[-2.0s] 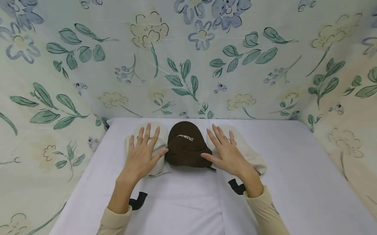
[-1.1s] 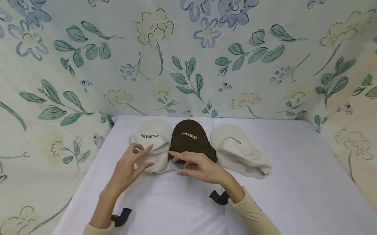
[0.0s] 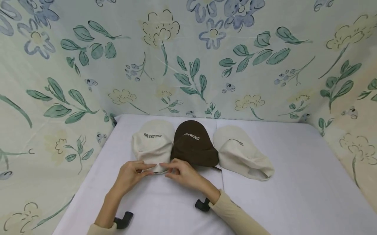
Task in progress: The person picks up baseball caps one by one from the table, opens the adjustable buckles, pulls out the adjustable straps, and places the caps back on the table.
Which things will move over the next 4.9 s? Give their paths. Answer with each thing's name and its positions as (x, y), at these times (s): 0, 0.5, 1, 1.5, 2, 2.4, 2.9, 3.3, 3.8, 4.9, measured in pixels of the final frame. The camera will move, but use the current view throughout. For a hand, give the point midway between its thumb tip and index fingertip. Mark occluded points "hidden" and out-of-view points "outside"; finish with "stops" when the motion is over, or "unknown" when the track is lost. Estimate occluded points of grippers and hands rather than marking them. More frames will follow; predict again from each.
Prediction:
cream baseball cap: (154, 144) (154, 144) (154, 143) (154, 142) (153, 142) (152, 144) (153, 143) (153, 143) (151, 143) (153, 156)
left hand: (156, 171) (157, 170) (157, 170) (156, 165) (156, 156) (157, 150) (160, 146) (161, 144) (159, 143) (170, 146)
right hand: (165, 171) (165, 171) (165, 173) (164, 170) (165, 164) (167, 160) (172, 156) (172, 156) (167, 158) (179, 141)

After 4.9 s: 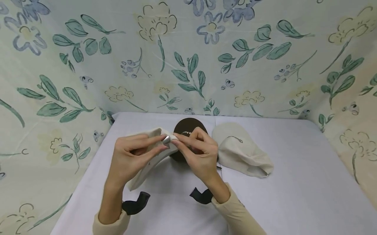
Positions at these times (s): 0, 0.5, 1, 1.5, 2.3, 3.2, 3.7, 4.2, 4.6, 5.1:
left hand: (167, 146) (170, 144) (172, 142) (174, 142) (174, 141) (169, 137) stops

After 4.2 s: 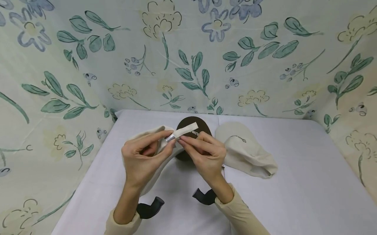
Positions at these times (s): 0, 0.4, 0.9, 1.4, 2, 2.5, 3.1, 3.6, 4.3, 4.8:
cream baseball cap: (154, 158) (154, 158) (156, 157) (156, 157) (154, 161) (149, 167) (145, 170) (147, 168) (149, 167) (150, 166)
left hand: (175, 137) (175, 136) (174, 135) (174, 135) (171, 138) (166, 143) (167, 150) (167, 146) (165, 142) (167, 140)
right hand: (183, 141) (184, 139) (183, 139) (184, 138) (182, 141) (175, 151) (172, 157) (172, 155) (175, 151) (176, 149)

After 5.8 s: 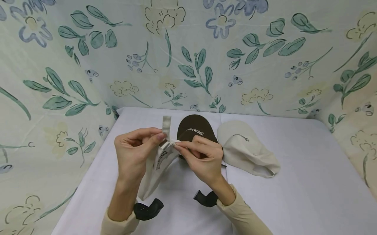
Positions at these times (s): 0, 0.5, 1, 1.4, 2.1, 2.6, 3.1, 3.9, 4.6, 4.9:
cream baseball cap: (156, 164) (152, 164) (152, 164) (153, 167) (154, 170) (156, 169) (155, 167) (157, 163) (157, 157) (156, 157)
left hand: (166, 134) (140, 128) (143, 129) (154, 134) (164, 139) (167, 140) (166, 135) (175, 137) (181, 139) (178, 137)
right hand: (179, 147) (175, 150) (175, 150) (173, 150) (170, 157) (171, 158) (173, 154) (182, 142) (189, 136) (188, 136)

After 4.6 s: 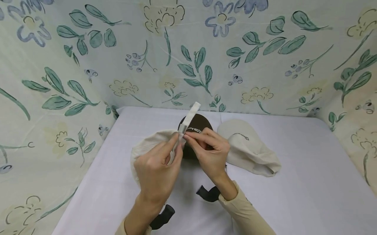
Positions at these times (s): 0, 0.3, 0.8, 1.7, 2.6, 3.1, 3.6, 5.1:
cream baseball cap: (157, 157) (156, 156) (156, 156) (158, 157) (157, 146) (158, 147) (161, 157) (165, 153)
right hand: (189, 136) (188, 135) (189, 135) (190, 134) (195, 136) (194, 137) (192, 135) (206, 129)

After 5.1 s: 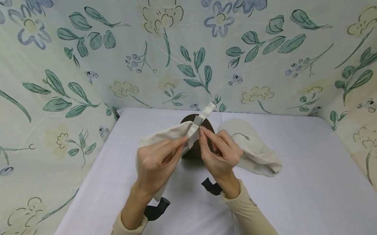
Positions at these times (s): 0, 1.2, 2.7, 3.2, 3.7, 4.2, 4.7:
cream baseball cap: (165, 153) (166, 153) (170, 158) (167, 154) (170, 162) stops
left hand: (187, 141) (181, 142) (176, 155) (162, 151) (162, 146) (160, 146) (151, 153)

